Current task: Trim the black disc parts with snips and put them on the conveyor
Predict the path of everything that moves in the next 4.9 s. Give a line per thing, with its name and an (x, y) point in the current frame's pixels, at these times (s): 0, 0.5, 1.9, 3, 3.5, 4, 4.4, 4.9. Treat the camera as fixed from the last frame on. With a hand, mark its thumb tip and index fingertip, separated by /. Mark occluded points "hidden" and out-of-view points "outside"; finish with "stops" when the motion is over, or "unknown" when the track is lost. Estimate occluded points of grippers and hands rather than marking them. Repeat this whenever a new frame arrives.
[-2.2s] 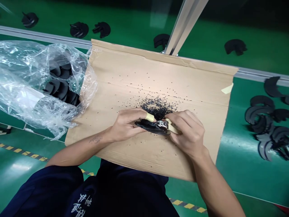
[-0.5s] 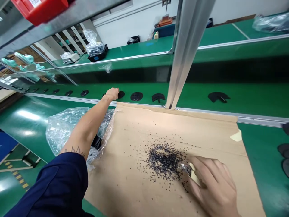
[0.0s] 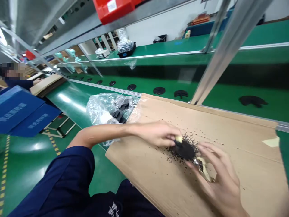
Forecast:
snips with yellow handles: (202, 167) (205, 170) (207, 158) (206, 159) (208, 159) (207, 159) (206, 158) (203, 159)
black notched disc part: (184, 150) (188, 160) (192, 154) (191, 152) (191, 152) (191, 151) (190, 151) (188, 152)
left hand: (173, 142)/(174, 144) (133, 112)/(131, 106) (174, 146)/(178, 150) (179, 152)/(177, 142) (178, 150)/(178, 141) (178, 151)/(179, 140) (178, 151)/(179, 140) (177, 150)/(179, 142)
right hand: (191, 157)/(193, 145) (190, 157)/(191, 153) (191, 151)/(193, 154) (191, 151)/(193, 155) (191, 151)/(194, 155) (190, 151)/(192, 153) (189, 151)/(191, 152) (186, 151)/(192, 157)

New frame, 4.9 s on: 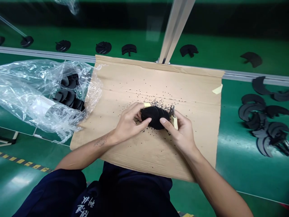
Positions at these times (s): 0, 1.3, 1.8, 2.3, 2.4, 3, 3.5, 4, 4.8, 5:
snips with yellow handles: (173, 119) (175, 119) (172, 123) (172, 120) (172, 120) (173, 127) (167, 130) (167, 129) (171, 122) (165, 124)
black notched disc part: (158, 118) (159, 118) (154, 121) (154, 122) (154, 123) (153, 123) (153, 127) (154, 126) (150, 119) (149, 122)
black rounded plastic piece: (150, 116) (151, 115) (150, 121) (151, 121) (151, 122) (150, 122) (150, 127) (151, 126) (147, 120) (147, 122)
left hand: (150, 117)/(150, 109) (153, 119)/(154, 105) (151, 123)/(155, 116) (151, 122)/(157, 108) (151, 124)/(157, 109) (154, 126)/(157, 113) (151, 131)/(156, 118) (149, 129)/(155, 116) (150, 124)/(152, 114) (149, 124)/(153, 115)
right hand: (158, 116)/(164, 119) (159, 117)/(162, 119) (157, 121)/(162, 116) (156, 121)/(161, 119) (156, 120)/(161, 119) (156, 123)/(160, 122) (153, 126)/(155, 125) (152, 125)/(155, 125) (159, 119)/(158, 115) (160, 120)/(156, 116)

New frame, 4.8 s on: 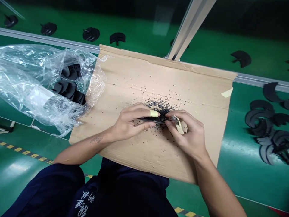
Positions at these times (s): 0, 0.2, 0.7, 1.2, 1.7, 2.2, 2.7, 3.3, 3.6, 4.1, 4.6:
snips with yellow handles: (179, 125) (172, 126) (170, 126) (168, 124) (169, 133) (173, 126) (171, 127) (182, 122) (185, 124) (194, 118) (190, 136)
black notched disc part: (155, 119) (154, 122) (155, 124) (157, 124) (157, 122) (158, 126) (159, 127) (147, 93) (139, 29) (126, 30) (126, 30)
black rounded plastic piece: (152, 119) (152, 122) (152, 124) (154, 124) (155, 121) (157, 126) (158, 127) (146, 93) (139, 29) (126, 30) (126, 30)
black notched disc part: (117, 37) (117, 37) (117, 37) (117, 37) (117, 37) (117, 37) (117, 37) (117, 37) (117, 37) (111, 16) (171, 133)
left hand: (157, 126)/(160, 115) (155, 125)/(161, 116) (156, 128)/(161, 120) (157, 124)/(161, 120) (150, 120)/(157, 117) (151, 122)/(160, 119) (154, 126)/(160, 122) (138, 91)/(143, 95) (134, 37)/(138, 28) (111, 29)/(105, 27) (150, 115)/(154, 117)
right hand: (166, 120)/(166, 116) (166, 122)/(163, 117) (173, 120)/(167, 119) (175, 119)/(169, 117) (165, 125)/(162, 125) (173, 120)/(167, 117) (171, 120)/(169, 117) (176, 119)/(178, 114) (183, 120)/(183, 109) (191, 116)/(190, 104) (173, 126)/(175, 119)

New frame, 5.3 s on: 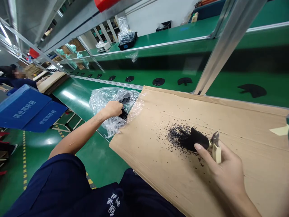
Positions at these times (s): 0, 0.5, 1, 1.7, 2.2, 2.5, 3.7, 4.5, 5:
snips with yellow handles: (215, 149) (214, 147) (209, 143) (205, 145) (203, 145) (202, 146) (199, 156) (197, 155) (197, 152)
black notched disc part: (194, 140) (193, 141) (190, 140) (187, 140) (186, 140) (185, 140) (179, 147) (179, 146) (178, 143)
black rounded plastic piece: (123, 114) (142, 110) (177, 130) (178, 135) (177, 136) (177, 135) (176, 144) (177, 144) (175, 141)
left hand: (120, 110)/(119, 111) (136, 108)/(138, 105) (177, 126)/(172, 120) (177, 134)/(172, 129) (177, 137)/(170, 133) (178, 135)/(177, 129) (180, 150)/(185, 139) (177, 145)/(184, 139) (180, 146)/(183, 137)
right hand: (194, 139)/(210, 154) (194, 140)/(210, 154) (190, 137)/(201, 146) (187, 138)/(193, 143) (185, 139)/(189, 139) (184, 139)/(187, 138) (185, 149)/(185, 147) (184, 148)/(183, 147) (182, 146)/(184, 144)

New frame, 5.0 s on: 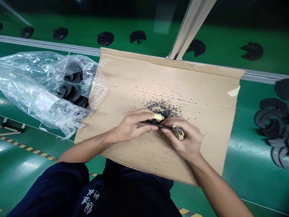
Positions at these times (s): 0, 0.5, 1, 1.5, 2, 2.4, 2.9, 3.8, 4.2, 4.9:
snips with yellow handles: (177, 132) (170, 128) (169, 129) (173, 124) (175, 129) (174, 143) (176, 128) (177, 126) (179, 125) (183, 124)
black notched disc part: (156, 125) (153, 125) (153, 128) (152, 127) (154, 123) (159, 127) (162, 128) (162, 129) (151, 94) (134, 38)
black rounded plastic piece: (154, 124) (151, 125) (152, 128) (151, 127) (153, 123) (158, 127) (160, 128) (161, 129) (150, 94) (134, 38)
black notched disc part: (138, 36) (138, 36) (138, 36) (138, 36) (138, 36) (138, 36) (138, 36) (138, 36) (138, 36) (125, 28)
left hand: (159, 130)/(163, 118) (159, 132)/(160, 122) (159, 135)/(160, 126) (161, 133)/(162, 124) (159, 129)/(157, 117) (151, 122)/(159, 121) (153, 124)/(162, 119) (157, 129)/(164, 122) (148, 83)/(149, 97) (130, 29)/(127, 26)
right hand: (161, 128)/(164, 126) (167, 124)/(163, 119) (169, 124)/(164, 118) (174, 120)/(169, 117) (163, 128)/(164, 122) (167, 134)/(162, 132) (173, 123)/(170, 118) (179, 121)/(172, 119) (182, 120)/(177, 115) (191, 119)/(181, 113)

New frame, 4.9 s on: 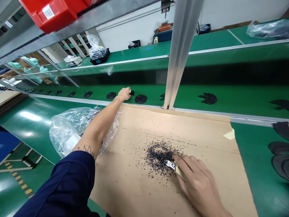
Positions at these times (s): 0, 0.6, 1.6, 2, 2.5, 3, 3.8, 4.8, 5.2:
snips with yellow handles: (176, 169) (176, 180) (175, 173) (178, 172) (173, 171) (172, 171) (169, 173) (169, 181) (168, 181)
black notched disc part: (131, 93) (152, 173) (154, 172) (163, 167) (157, 167) (155, 165) (152, 172) (148, 175) (148, 175)
black rounded plastic piece: hidden hidden (133, 157) (154, 165) (151, 159) (151, 160) (152, 170) (149, 175) (149, 175)
left hand: (133, 93)/(132, 92) (145, 163)/(152, 164) (129, 154)/(129, 148) (153, 163)/(153, 155) (151, 159)/(147, 156) (150, 159)/(152, 146) (152, 168)/(159, 158) (152, 175)/(155, 169) (151, 176)/(154, 171)
right hand: (183, 163)/(173, 156) (161, 171)/(161, 167) (158, 168)/(171, 176) (162, 166)/(167, 168) (159, 165)/(165, 169) (158, 166)/(166, 171) (153, 170)/(159, 167) (157, 174)/(156, 172) (157, 175)/(155, 174)

